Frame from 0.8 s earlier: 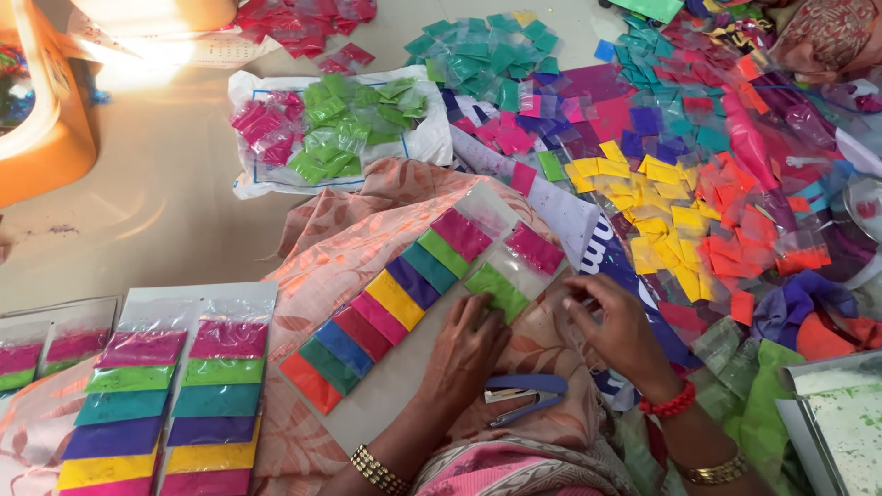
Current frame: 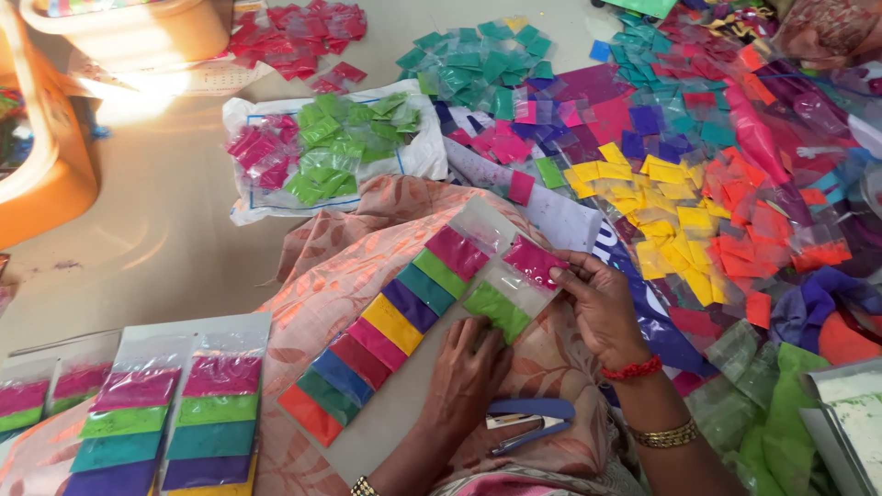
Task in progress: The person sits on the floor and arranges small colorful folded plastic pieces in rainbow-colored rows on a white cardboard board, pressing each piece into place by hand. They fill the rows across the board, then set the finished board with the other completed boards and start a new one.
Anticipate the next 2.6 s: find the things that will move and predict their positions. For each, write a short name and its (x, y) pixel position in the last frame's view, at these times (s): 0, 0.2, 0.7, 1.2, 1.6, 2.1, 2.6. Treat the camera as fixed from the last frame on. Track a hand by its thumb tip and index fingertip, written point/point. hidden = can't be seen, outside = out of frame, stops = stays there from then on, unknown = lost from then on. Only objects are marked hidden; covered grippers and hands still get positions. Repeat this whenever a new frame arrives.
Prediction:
white cardboard board with rows of colored packets: (425, 342) (417, 340) (432, 334) (437, 329) (433, 316) (439, 311) (448, 326)
right hand: (556, 271)/(552, 255) (549, 266)/(548, 250) (581, 297)/(576, 286) (570, 314)/(566, 300) (563, 314)/(573, 276) (570, 315)/(578, 269) (581, 317)/(581, 282)

